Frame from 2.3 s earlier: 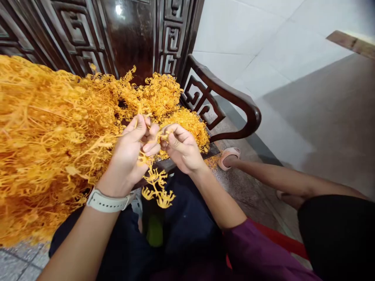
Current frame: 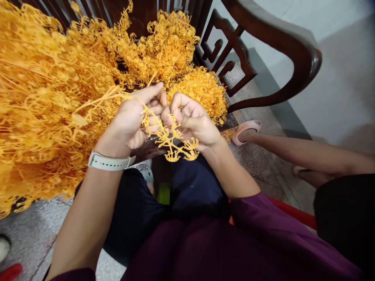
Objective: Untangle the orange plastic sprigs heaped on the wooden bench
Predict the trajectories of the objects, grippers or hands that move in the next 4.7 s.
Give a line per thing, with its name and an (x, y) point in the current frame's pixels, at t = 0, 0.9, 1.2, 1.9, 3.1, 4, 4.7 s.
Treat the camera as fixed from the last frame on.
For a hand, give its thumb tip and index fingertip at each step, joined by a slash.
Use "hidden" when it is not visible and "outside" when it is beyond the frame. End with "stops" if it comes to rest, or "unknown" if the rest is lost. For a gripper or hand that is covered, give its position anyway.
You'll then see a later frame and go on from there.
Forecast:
orange plastic sprig: (158, 125) (121, 118) (144, 111) (135, 112) (142, 105) (160, 97) (149, 96)
left hand: (158, 77)/(165, 95) (132, 78)/(131, 96) (134, 83)/(132, 86) (153, 79)/(147, 85) (176, 88)/(165, 86) (181, 86)/(161, 109) (139, 76)/(143, 79)
right hand: (170, 108)/(176, 115) (189, 90)/(194, 91) (201, 82)/(201, 87) (170, 97)/(171, 111) (169, 98)/(169, 107) (204, 91)/(205, 91) (194, 81)/(192, 83)

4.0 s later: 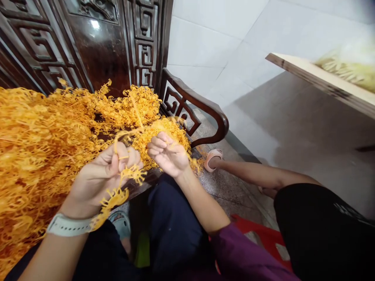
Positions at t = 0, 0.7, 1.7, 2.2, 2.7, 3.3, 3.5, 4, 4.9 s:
orange plastic sprig: (122, 160) (119, 150) (129, 161) (129, 171) (79, 164) (127, 145) (137, 154) (134, 147) (126, 150)
left hand: (135, 155)/(125, 165) (112, 136)/(114, 140) (139, 159)/(129, 152) (140, 172)/(127, 161) (75, 146)/(63, 134) (142, 146)/(124, 141) (143, 151)/(133, 147) (149, 144)/(133, 146) (136, 141)/(124, 144)
right hand: (158, 148)/(163, 143) (156, 135)/(156, 135) (138, 151)/(143, 144) (147, 167)/(155, 153) (164, 133)/(167, 131) (134, 153)/(139, 147) (145, 145)/(152, 143) (146, 149)/(156, 151) (154, 140)/(157, 142)

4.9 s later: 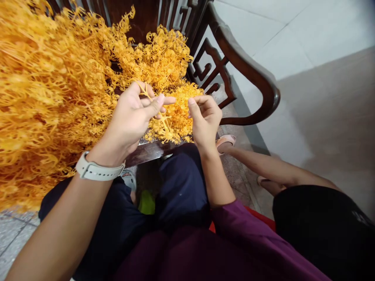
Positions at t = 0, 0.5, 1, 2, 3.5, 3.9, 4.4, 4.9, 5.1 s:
orange plastic sprig: (155, 105) (162, 100) (165, 104) (181, 113) (185, 109) (192, 98) (193, 100) (196, 103) (198, 111)
left hand: (170, 95)/(154, 97) (174, 114)/(163, 97) (172, 106)/(164, 114) (177, 120)/(170, 125) (184, 121)/(176, 111) (168, 110)/(171, 104) (183, 114)/(178, 121) (170, 105)/(166, 113) (179, 105)/(170, 115)
right hand: (188, 100)/(189, 105) (174, 110)/(176, 113) (172, 111)/(171, 112) (182, 100)/(185, 110) (191, 111)/(192, 114) (189, 102)/(189, 106) (187, 102)/(190, 106) (181, 104)/(187, 108) (175, 109)/(185, 111)

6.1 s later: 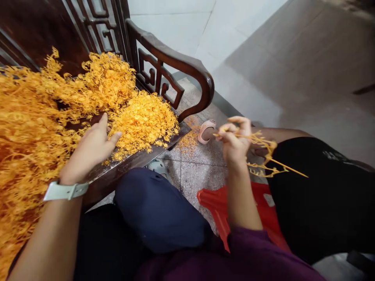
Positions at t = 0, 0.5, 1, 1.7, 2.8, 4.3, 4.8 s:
left hand: (119, 132)/(107, 114) (95, 146)/(89, 145) (130, 150)/(119, 145) (117, 148)/(112, 150) (72, 108)/(51, 87) unknown
right hand: (219, 130)/(230, 118) (180, 149)/(185, 152) (123, 86)/(122, 84) (78, 116)/(79, 114) (97, 113)/(87, 110) (82, 92)/(98, 95) (82, 71)/(86, 74)

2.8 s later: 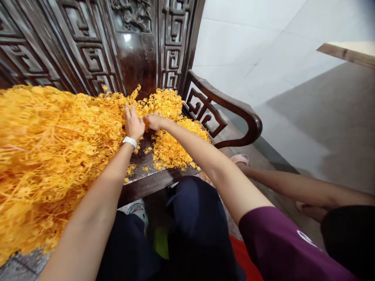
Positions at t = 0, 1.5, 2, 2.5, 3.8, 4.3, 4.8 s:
right hand: (152, 128)/(145, 124) (147, 112)/(154, 115) (153, 99)/(155, 100) (171, 89)/(171, 90) unknown

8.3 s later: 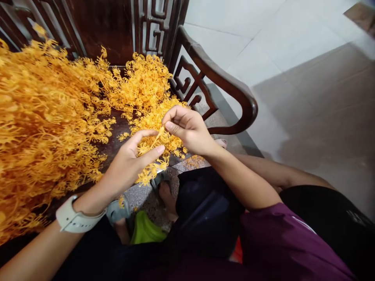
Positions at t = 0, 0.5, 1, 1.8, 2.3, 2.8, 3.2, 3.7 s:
orange plastic sprig: (149, 160) (156, 171) (146, 169) (136, 165) (132, 169) (128, 174) (135, 200) (122, 158)
left hand: (164, 147)/(159, 137) (167, 157)/(164, 161) (156, 150)/(157, 154) (152, 144)/(148, 161) unknown
right hand: (162, 124)/(166, 126) (199, 85)/(202, 94) unknown

